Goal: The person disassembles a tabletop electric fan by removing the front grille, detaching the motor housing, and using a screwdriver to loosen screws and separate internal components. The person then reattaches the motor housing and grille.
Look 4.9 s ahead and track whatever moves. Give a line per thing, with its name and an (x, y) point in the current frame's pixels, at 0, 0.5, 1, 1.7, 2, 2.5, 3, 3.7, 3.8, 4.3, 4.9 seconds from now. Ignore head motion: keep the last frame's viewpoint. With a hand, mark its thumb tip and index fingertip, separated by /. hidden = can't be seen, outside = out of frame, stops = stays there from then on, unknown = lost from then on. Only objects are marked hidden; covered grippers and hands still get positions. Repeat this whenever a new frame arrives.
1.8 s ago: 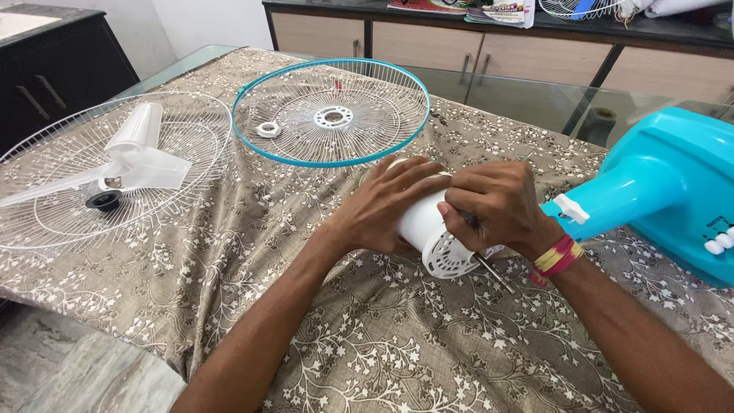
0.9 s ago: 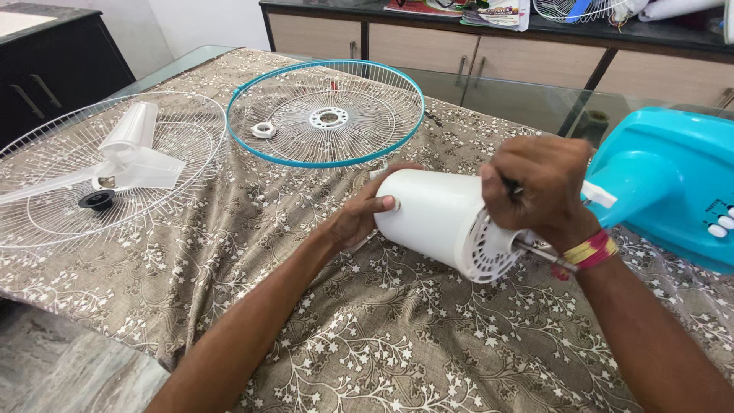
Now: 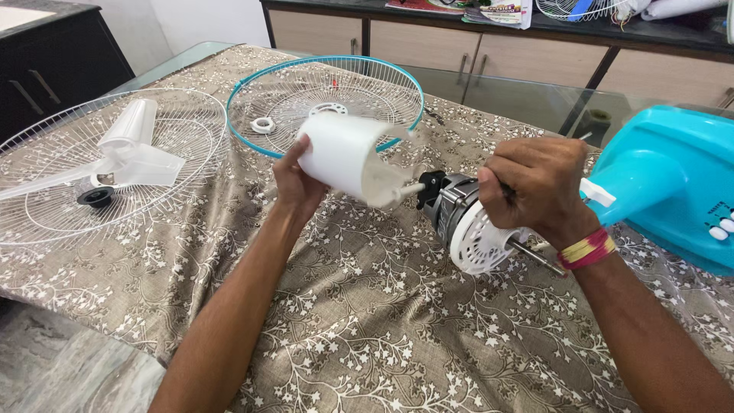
white cylindrical motor cover: (349, 157) (379, 167) (431, 147) stops
turquoise table fan body with motor: (633, 184) (618, 193) (625, 192) (663, 206) (699, 228) (646, 186) (641, 194) (635, 194) (634, 194) (630, 196) (636, 197)
green-handled screwdriver: (507, 190) (521, 175) (499, 169) (589, 203) (627, 217) (605, 202) (602, 206) (521, 203) (510, 203) (460, 201) (514, 162)
left hand: (302, 138)/(325, 131) (347, 149)/(341, 123) (436, 232)/(436, 205) (439, 288)/(478, 240) (417, 265)/(479, 241) (431, 250)/(442, 178) (445, 204)/(423, 166) (415, 179)/(413, 161) stops
right hand: (481, 166)/(494, 177) (431, 208)/(450, 214) (456, 186)/(460, 178) (546, 289)/(526, 232) (519, 262)/(529, 213) (508, 239)/(519, 202) (502, 254)/(501, 200) (476, 218)/(464, 196) (460, 219)/(454, 201) (450, 183)/(451, 177) (504, 140)/(493, 118)

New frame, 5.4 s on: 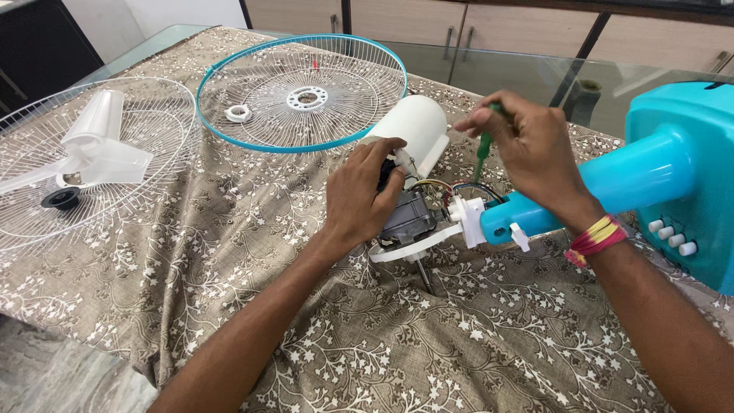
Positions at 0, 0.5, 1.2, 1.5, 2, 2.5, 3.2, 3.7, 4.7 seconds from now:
green-handled screwdriver: (484, 147) (504, 109) (469, 122) (460, 133) (459, 134) (457, 137) (503, 147) (472, 149) (471, 157)
right hand: (475, 117)/(473, 125) (547, 66)/(533, 88) (495, 109)/(488, 105) (484, 120)/(477, 105) (480, 119)/(475, 106) (469, 121)/(467, 109) (495, 124)/(482, 107) (434, 183)/(433, 133) (457, 186)/(463, 177)

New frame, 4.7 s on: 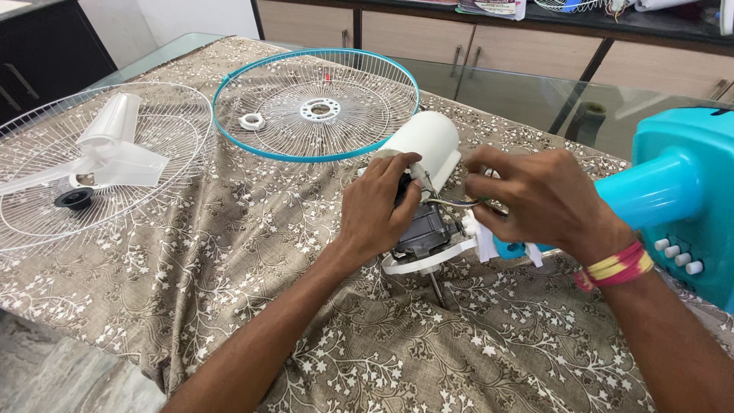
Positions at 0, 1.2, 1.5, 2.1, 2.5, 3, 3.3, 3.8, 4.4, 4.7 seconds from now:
turquoise table fan body with motor: (642, 195) (649, 196) (651, 197) (641, 198) (640, 197) (640, 197) (636, 196) (628, 210) (638, 205) (641, 201)
green-handled screwdriver: (490, 174) (547, 128) (543, 142) (475, 155) (477, 154) (475, 156) (472, 166) (465, 162) (459, 159) (466, 161)
left hand: (414, 184)/(413, 158) (412, 185)/(411, 162) (413, 185)/(412, 161) (413, 186)/(419, 161) (414, 187)/(419, 161) (414, 183)/(417, 160) (403, 160)/(404, 172) (407, 174)/(409, 166) stops
right hand: (475, 202)/(481, 193) (528, 132)/(502, 130) (580, 88)/(542, 119) (495, 135)/(488, 144) (496, 134)/(488, 143) (485, 147)/(482, 149) (478, 171)/(474, 164) (472, 164)/(450, 161) (473, 160)/(447, 153) (473, 174)/(454, 157)

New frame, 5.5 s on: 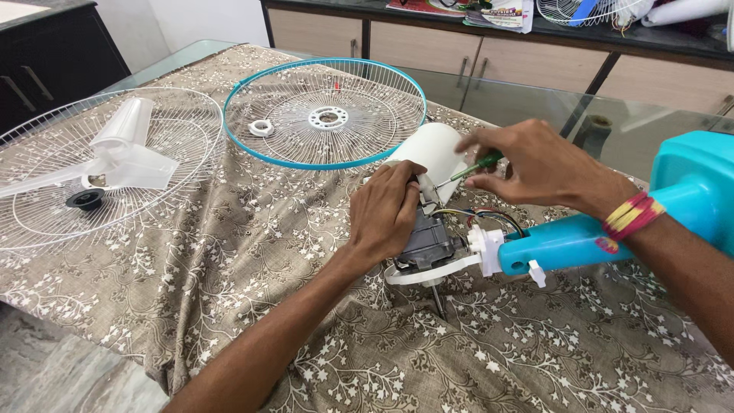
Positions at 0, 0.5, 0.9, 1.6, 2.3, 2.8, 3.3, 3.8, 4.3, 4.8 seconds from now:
turquoise table fan body with motor: (648, 225) (650, 225) (653, 225) (653, 226) (650, 224) (651, 226) (651, 229) (660, 238) (671, 241) (686, 257)
green-handled screwdriver: (470, 169) (479, 180) (467, 182) (481, 157) (460, 166) (460, 163) (472, 179) (508, 198) (541, 205) (570, 241)
left hand: (413, 186)/(416, 177) (411, 184)/(416, 173) (413, 186)/(416, 175) (412, 185)/(417, 174) (413, 184)/(416, 174) (414, 183)/(417, 175) (414, 184)/(420, 172) (423, 184)/(421, 172) (432, 183)/(429, 171) (448, 181)/(446, 181)
right hand: (472, 182)/(466, 157) (480, 192)/(476, 177) (467, 182)/(468, 183) (462, 175)/(463, 167) (443, 192)/(445, 181) (439, 189)/(441, 180) (462, 187)/(448, 172) (509, 196)/(514, 192) (555, 197)/(558, 198) (577, 227)/(580, 223)

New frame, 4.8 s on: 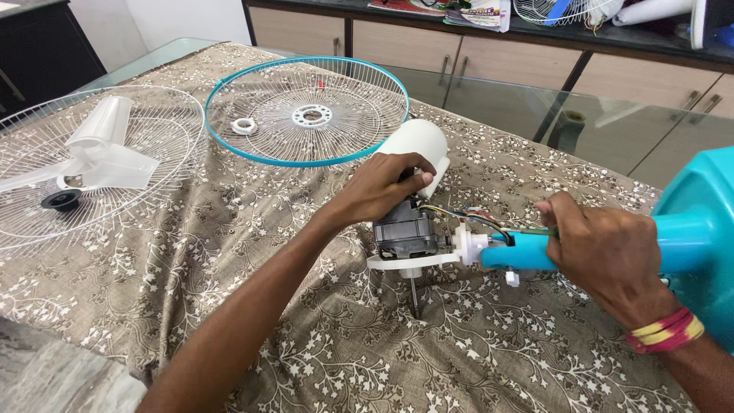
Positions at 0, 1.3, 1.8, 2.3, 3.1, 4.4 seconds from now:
turquoise table fan body with motor: (648, 243) (603, 212) (598, 204) (586, 189) (591, 168) (612, 153)
green-handled screwdriver: (544, 232) (628, 261) (621, 251) (603, 217) (630, 189) hidden
left hand: (428, 177)/(426, 177) (412, 192)/(416, 203) (411, 191)/(410, 210) (408, 189)/(409, 204) (400, 193)/(406, 197) (396, 178)/(394, 176)
right hand: (550, 219)/(553, 215) (593, 267)/(573, 266) (580, 236)/(581, 251) (584, 188)/(590, 215) (592, 172)/(605, 192) (597, 201)/(609, 202)

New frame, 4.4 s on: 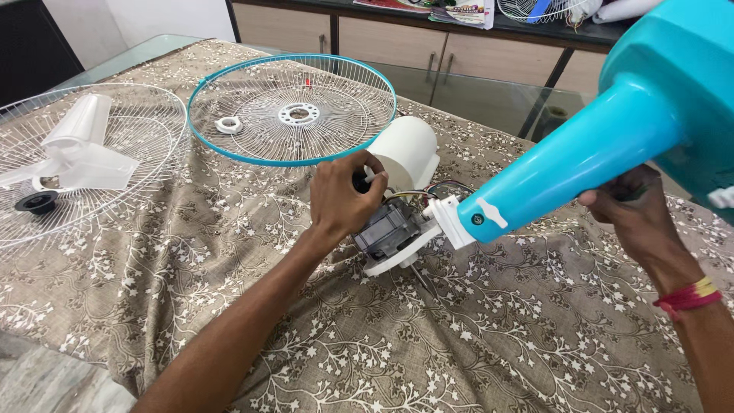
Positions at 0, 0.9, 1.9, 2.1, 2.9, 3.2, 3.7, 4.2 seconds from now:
turquoise table fan body with motor: (591, 147) (587, 149) (554, 173) (549, 171) (543, 173) (541, 182) (535, 189) (541, 198)
green-handled screwdriver: hidden (570, 204) (568, 197) (570, 198) (569, 199) (561, 205) (546, 209) (530, 214)
left hand: (381, 176)/(379, 174) (385, 178)/(380, 171) (385, 181)/(382, 189) (383, 194)/(375, 199) (395, 151)/(385, 158) (414, 169)/(402, 160) (405, 165)/(393, 158) (369, 156)/(386, 127)
right hand: (578, 195)/(589, 195) (562, 164)/(550, 174) (550, 174)/(528, 193) (543, 171)/(527, 194) (550, 161)/(549, 194) (552, 162)/(533, 207) (535, 168)/(515, 217) (498, 206)/(505, 207)

